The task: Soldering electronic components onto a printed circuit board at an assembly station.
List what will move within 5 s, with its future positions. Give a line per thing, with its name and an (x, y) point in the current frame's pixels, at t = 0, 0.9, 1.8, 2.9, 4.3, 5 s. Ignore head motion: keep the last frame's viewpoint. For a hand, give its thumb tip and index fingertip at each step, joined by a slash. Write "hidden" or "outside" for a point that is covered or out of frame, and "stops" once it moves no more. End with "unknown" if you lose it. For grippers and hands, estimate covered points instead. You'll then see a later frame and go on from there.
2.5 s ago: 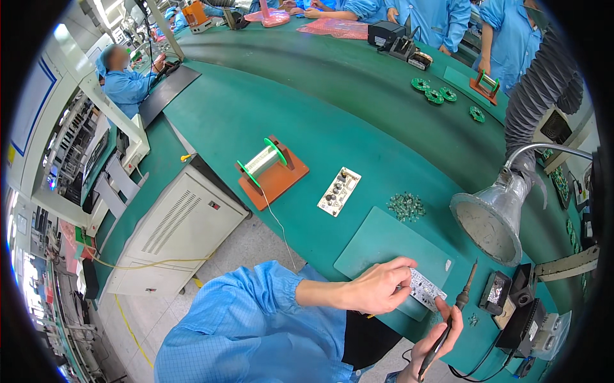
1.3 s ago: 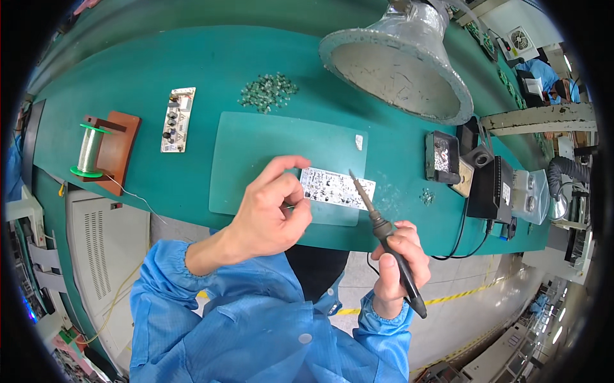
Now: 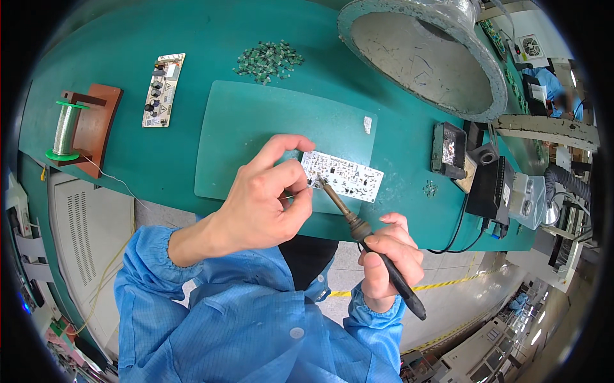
black-handled soldering iron: (370, 245) (379, 245) (386, 237) (396, 211) (394, 219) (365, 168)
left hand: (304, 190)/(296, 195) (306, 196)/(297, 200) (304, 195)/(297, 199) (303, 195)/(297, 199) (298, 199)/(294, 202) (290, 200)/(292, 203)
right hand: (363, 253)/(368, 240) (379, 257)/(381, 241) (384, 252)/(388, 237) (405, 231)/(395, 209) (394, 236)/(388, 217) (336, 212)/(358, 166)

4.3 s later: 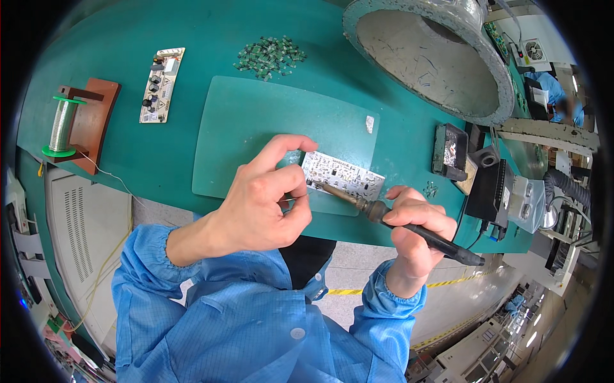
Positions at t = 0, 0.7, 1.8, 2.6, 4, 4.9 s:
white printed circuit board: (342, 177) (336, 177) (341, 179) (327, 175) (321, 181) (322, 181)
black-handled soldering iron: (395, 220) (366, 168) (368, 173) (353, 165) (351, 259) (353, 259)
left hand: (297, 198)/(294, 202) (289, 198)/(291, 202) (321, 188)/(326, 177) (301, 188)/(312, 177) (287, 192)/(305, 182) (291, 191)/(308, 183)
right hand: (395, 237)/(389, 218) (336, 211)/(359, 166) (333, 200)/(369, 168) (324, 193)/(352, 159) (347, 274)/(354, 256) (356, 277)/(357, 256)

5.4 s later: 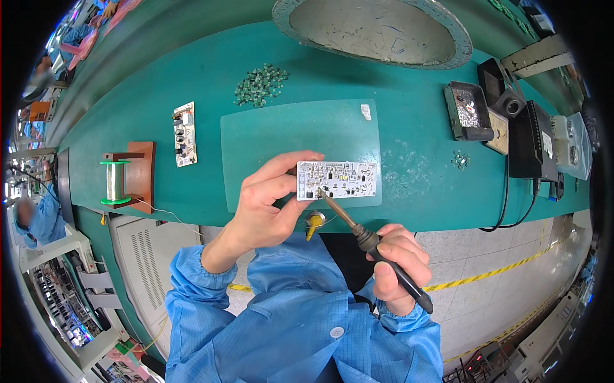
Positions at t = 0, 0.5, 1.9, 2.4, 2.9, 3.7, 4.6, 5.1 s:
white printed circuit board: (337, 180) (338, 181) (341, 188) (341, 188) (341, 188) (337, 186) (297, 133) (291, 141)
black-handled soldering iron: (374, 249) (372, 250) (480, 190) (493, 196) (489, 200) (483, 188) (481, 192) (481, 194)
small black electronic component: hidden hidden (299, 160) (356, 164) hidden hidden hidden hidden
left hand: (311, 193)/(322, 184) (312, 191)/(322, 182) (295, 168)/(294, 159) (348, 169)/(351, 160) (428, 130)/(431, 122) (297, 205)/(307, 165) (239, 189)/(306, 172) (246, 192)/(311, 184)
right hand: (379, 268)/(380, 245) (374, 271)/(381, 247) (475, 182)/(484, 166) (485, 210)/(501, 188) (485, 211)/(496, 188) (478, 195)/(490, 173) (475, 198)/(486, 178) (475, 199)/(487, 178)

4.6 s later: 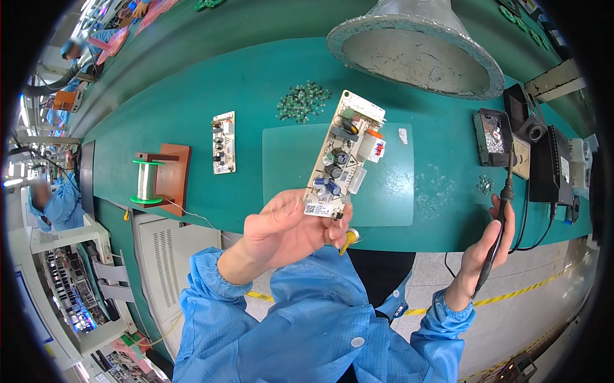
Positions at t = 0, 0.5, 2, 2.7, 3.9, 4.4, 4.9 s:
white printed circuit board: (345, 155) (339, 162) (376, 179) (368, 204) (368, 182) stops
black-handled soldering iron: (502, 215) (501, 217) (554, 196) (545, 162) (482, 226) (433, 259) (424, 264)
thin silver solder wire: (219, 231) (219, 231) (219, 231) (219, 231) (236, 244) (228, 227) (226, 226)
left hand: (288, 204)/(349, 192) (294, 207)/(352, 203) (342, 171)/(329, 168) (386, 165)/(363, 158) (351, 248)/(345, 243) (356, 229)/(363, 219) (357, 226)/(362, 225)
right hand: (496, 222)/(507, 202) (496, 222)/(508, 202) (561, 190)/(556, 182) (548, 156)/(544, 142) (482, 257)/(491, 218) (428, 286)/(439, 266) (417, 281)/(428, 266)

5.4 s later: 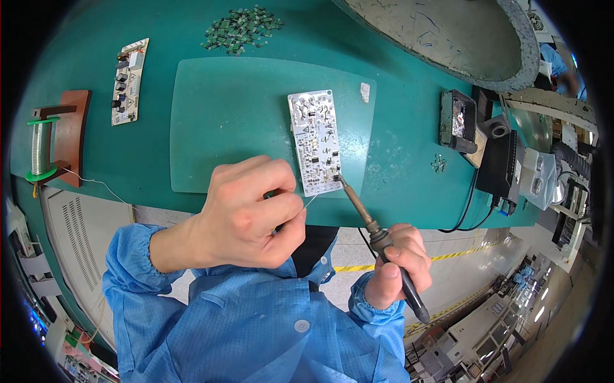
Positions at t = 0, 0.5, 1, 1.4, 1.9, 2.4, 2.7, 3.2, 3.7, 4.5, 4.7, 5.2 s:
white printed circuit board: (316, 142) (316, 142) (316, 142) (316, 142) (316, 142) (318, 151) (321, 157) stops
black-handled soldering iron: (384, 245) (407, 246) (379, 243) (378, 242) (393, 243) (388, 237) (382, 229) (381, 229) (381, 229) (390, 237) (393, 234) (387, 229)
thin silver solder wire: (125, 202) (123, 202) (129, 201) (130, 200) (103, 185) stops
left hand: (290, 208)/(285, 213) (295, 208)/(306, 203) (304, 187)/(310, 185) (306, 184)/(315, 178) (297, 154)/(325, 137) (292, 169)/(322, 125) (291, 175)/(320, 137) (293, 177)/(321, 138) stops
right hand: (383, 271)/(390, 248) (413, 271)/(416, 250) (376, 261)/(385, 241) (374, 258)/(382, 240) (393, 264)/(398, 244) (390, 258)/(394, 236) (377, 243)/(385, 224) unknown

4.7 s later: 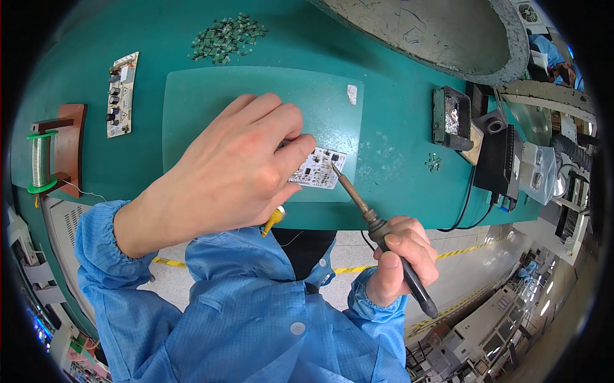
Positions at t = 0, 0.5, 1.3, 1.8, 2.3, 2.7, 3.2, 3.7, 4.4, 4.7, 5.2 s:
right hand: (387, 257)/(391, 235) (377, 249)/(382, 229) (392, 260)/(396, 234) (380, 246)/(385, 228) (391, 254)/(392, 229) (394, 256)/(395, 234) (384, 253)/(386, 231) (386, 252)/(387, 232) (400, 254)/(402, 231) (379, 242)/(384, 225) (390, 255)/(393, 229)

